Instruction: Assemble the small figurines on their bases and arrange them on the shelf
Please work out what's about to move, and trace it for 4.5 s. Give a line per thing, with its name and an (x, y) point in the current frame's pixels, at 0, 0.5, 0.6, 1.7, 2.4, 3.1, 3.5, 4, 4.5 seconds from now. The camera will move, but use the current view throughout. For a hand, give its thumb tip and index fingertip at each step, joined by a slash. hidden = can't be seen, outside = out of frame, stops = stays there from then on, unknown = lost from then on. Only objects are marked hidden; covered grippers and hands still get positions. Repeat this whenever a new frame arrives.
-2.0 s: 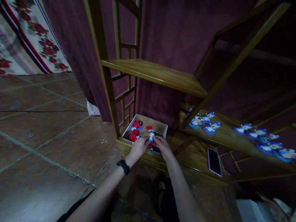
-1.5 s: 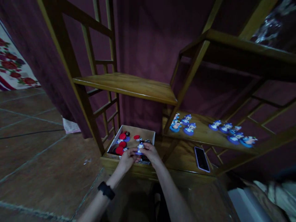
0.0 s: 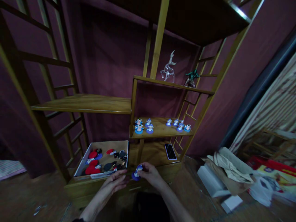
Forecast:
white figurine on purple base: (138, 172) (173, 126) (174, 125) (173, 128) stops
left hand: (126, 175)/(128, 172) (121, 176)/(121, 173) (121, 176)/(121, 173) (120, 175)/(119, 172) (119, 174)/(118, 171) (117, 174)/(116, 171) (108, 169)/(109, 164) (78, 169)/(76, 166) (73, 168)/(72, 165)
right hand: (138, 172)/(139, 168) (174, 126)/(173, 123) (174, 126)/(174, 123) (172, 127)/(171, 125) (174, 118)/(172, 118) (164, 143)/(161, 142) (115, 171)/(113, 172) (117, 158)/(116, 158) (114, 160)/(112, 161)

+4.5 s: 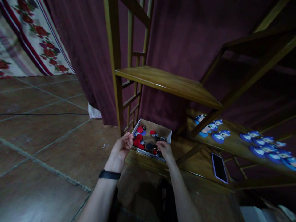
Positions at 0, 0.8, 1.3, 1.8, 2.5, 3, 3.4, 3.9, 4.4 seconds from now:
white figurine on purple base: (144, 133) (144, 133) (144, 133) (144, 133) (144, 131) (151, 136) (151, 144) (149, 141) (150, 142)
left hand: (129, 136)/(129, 133) (125, 135)/(125, 132) (125, 135)/(124, 131) (127, 135)/(126, 132) (127, 135)/(127, 131) (132, 136)/(131, 133) (148, 145)/(147, 141) (146, 142)/(145, 139) (150, 143)/(150, 140)
right hand: (158, 144)/(156, 143) (146, 133)/(144, 132) (143, 138)/(142, 136) (146, 144)/(146, 142) (143, 135)/(145, 132) (149, 138)/(151, 135) (149, 145)/(151, 142) (152, 144)/(153, 139) (152, 144)/(152, 141)

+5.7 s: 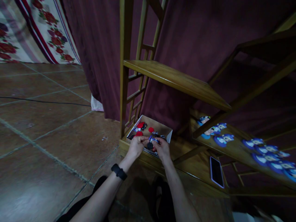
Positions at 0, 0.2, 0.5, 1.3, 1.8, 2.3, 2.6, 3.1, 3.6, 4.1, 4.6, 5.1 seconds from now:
left hand: (151, 141)/(152, 140) (151, 142)/(151, 142) (151, 141)/(151, 140) (151, 140)/(149, 140) (150, 141)/(148, 138) (150, 141)/(146, 139) (152, 140)/(149, 139) (151, 143)/(150, 141) (151, 148)/(156, 144) (151, 147)/(153, 143) (155, 142)/(155, 145) (155, 140)/(155, 141)

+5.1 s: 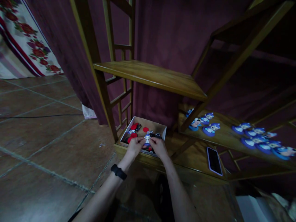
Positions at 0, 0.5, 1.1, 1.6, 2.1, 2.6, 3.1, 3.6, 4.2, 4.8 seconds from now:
left hand: (147, 140)/(148, 140) (145, 139)/(142, 137) (148, 140)/(146, 134) (147, 140)/(147, 135) (147, 140)/(146, 139) (150, 139)/(149, 139) (150, 140)/(150, 138) (152, 141)/(152, 138) (152, 142)/(152, 138) (145, 135)/(147, 139)
right hand: (150, 140)/(147, 143) (148, 141)/(148, 134) (148, 139)/(148, 133) (149, 138)/(149, 134) (151, 136)/(149, 136) (150, 137)/(148, 138) (151, 139)/(152, 138) (152, 138)/(153, 137) (153, 140)/(155, 137) (149, 138)/(148, 135)

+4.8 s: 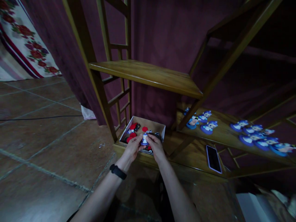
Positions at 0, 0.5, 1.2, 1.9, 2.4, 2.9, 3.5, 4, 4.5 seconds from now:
left hand: (144, 135)/(146, 138) (147, 137)/(147, 140) (148, 138)/(148, 142) (148, 142)/(148, 141) (148, 141)/(148, 141) (146, 143)/(148, 142) (145, 142)/(148, 138) (144, 141)/(145, 141) (143, 140)/(142, 138)
right hand: (148, 137)/(146, 135) (148, 137)/(145, 135) (146, 139)/(144, 140) (145, 141)/(142, 140) (147, 141)/(143, 138) (148, 142)/(144, 138) (148, 142)/(144, 135) (148, 141)/(145, 135) (151, 139)/(147, 138)

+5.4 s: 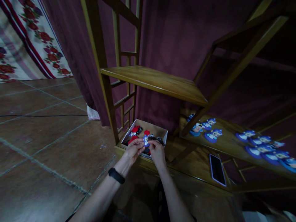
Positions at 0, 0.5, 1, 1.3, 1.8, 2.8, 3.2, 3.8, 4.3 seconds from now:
right hand: (152, 145)/(147, 142) (150, 144)/(145, 140) (148, 144)/(144, 140) (147, 145)/(142, 142) (149, 141)/(148, 136) (149, 142)/(147, 140) stops

